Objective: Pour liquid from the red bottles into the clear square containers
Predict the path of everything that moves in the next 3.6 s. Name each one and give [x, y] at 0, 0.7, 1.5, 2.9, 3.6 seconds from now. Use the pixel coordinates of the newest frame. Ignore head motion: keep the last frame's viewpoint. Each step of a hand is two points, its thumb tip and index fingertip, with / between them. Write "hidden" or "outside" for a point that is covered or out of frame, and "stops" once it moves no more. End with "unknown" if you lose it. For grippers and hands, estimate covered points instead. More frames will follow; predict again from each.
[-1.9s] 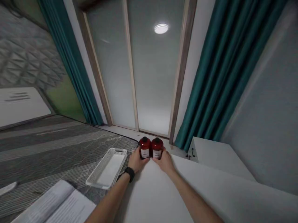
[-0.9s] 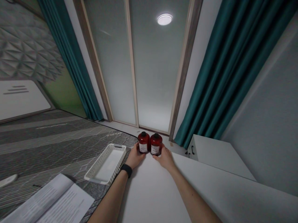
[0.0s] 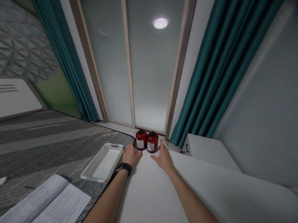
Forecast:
left hand: [140, 152]/[135, 143] [160, 174]/[162, 164] [184, 204]/[189, 204] [187, 208]/[190, 211] [187, 208]/[191, 210]
right hand: [153, 155]/[161, 139] [176, 178]/[179, 163] [222, 205]/[213, 193] [215, 211]/[207, 205] [214, 213]/[205, 206]

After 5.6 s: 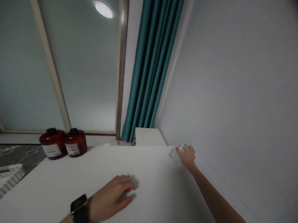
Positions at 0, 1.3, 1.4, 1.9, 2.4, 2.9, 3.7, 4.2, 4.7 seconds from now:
clear square container: hidden [111, 196] [111, 196] [114, 198] [111, 198] [101, 216] [103, 222] outside [101, 218]
translucent pump top with tube: hidden hidden hidden hidden [118, 176] [113, 188] [114, 194] [112, 196] [111, 191]

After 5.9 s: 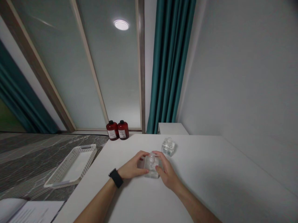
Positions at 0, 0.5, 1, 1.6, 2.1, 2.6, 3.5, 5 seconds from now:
clear square container: [152, 167] [153, 167] [153, 167] [152, 167] [152, 167] [153, 167] [152, 166] [146, 157]
clear square container: [169, 147] [169, 147] [169, 147] [169, 147] [169, 147] [169, 147] [169, 147] [163, 156]
translucent pump top with tube: [152, 159] [153, 157] [160, 153] [164, 152] [166, 151] [175, 150] hidden [182, 155]
left hand: [149, 170]/[151, 155] [150, 173]/[152, 159] [151, 173]/[151, 159] [151, 173]/[151, 159] [151, 173]/[151, 159] [150, 173]/[150, 159] [150, 172]/[150, 158] [143, 160]/[143, 148]
right hand: [156, 165]/[153, 154] [151, 164]/[153, 150] [160, 155]/[163, 144] [163, 152]/[169, 144] [164, 151]/[170, 145] [172, 149]/[174, 149] [182, 148]/[183, 146] [163, 159]/[162, 145]

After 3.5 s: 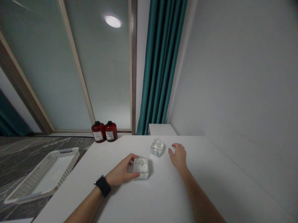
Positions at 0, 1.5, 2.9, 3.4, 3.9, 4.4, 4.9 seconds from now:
clear square container: [141, 168] [134, 159] [132, 157] [135, 161] stops
clear square container: [157, 148] [150, 158] [151, 151] [149, 149] stops
left hand: [138, 174]/[139, 161] [132, 163]/[132, 150] [130, 160]/[130, 149] [133, 164]/[133, 153] [116, 147]/[118, 144] [97, 127]/[91, 122] [99, 131]/[94, 127]
right hand: [170, 149]/[171, 147] [151, 161]/[152, 147] [153, 151]/[156, 140] [142, 168]/[142, 151] stops

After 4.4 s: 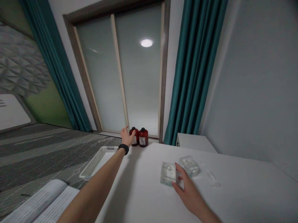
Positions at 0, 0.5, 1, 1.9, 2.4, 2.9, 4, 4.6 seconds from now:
red bottle with white label: [135, 138] [133, 140] [147, 158] [155, 166] [160, 171] [162, 169] [165, 174] [169, 177]
clear square container: [169, 174] [169, 173] [170, 175] [176, 173] [181, 171] [181, 167] stops
black bottle cap: [134, 128] [132, 130] [146, 147] [155, 153] [161, 158] [165, 165] [179, 179] [180, 179]
left hand: [134, 131]/[130, 127] [135, 135]/[132, 131] [146, 154]/[146, 145] [157, 164]/[154, 150] [161, 171]/[159, 155] [166, 178]/[162, 159] [172, 185]/[174, 169] [174, 190]/[174, 169]
right hand: [175, 181]/[175, 165] [175, 181]/[176, 165] [175, 182]/[175, 164] [181, 179]/[178, 164] [186, 178]/[183, 163] [197, 174]/[191, 163] [177, 180]/[176, 176] [182, 185]/[178, 173]

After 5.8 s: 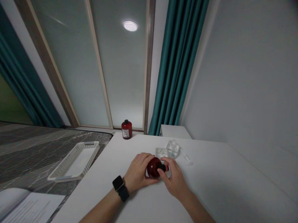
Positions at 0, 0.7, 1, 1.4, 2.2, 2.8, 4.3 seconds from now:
red bottle with white label: [152, 168] [151, 167] [150, 167] [150, 166] [151, 166] [150, 166] [148, 163]
black bottle cap: [162, 168] [161, 167] [162, 166] [161, 167] [161, 166] [161, 166] [176, 161]
left hand: [158, 179]/[156, 158] [156, 177]/[154, 156] [156, 178]/[154, 157] [155, 177]/[153, 155] [155, 177]/[153, 155] [155, 178]/[154, 155] [151, 172]/[149, 152]
right hand: [161, 169]/[160, 160] [162, 170]/[158, 164] [162, 170]/[158, 165] [162, 169]/[157, 164] [163, 170]/[157, 167] [162, 169]/[158, 163] [177, 163]/[177, 163]

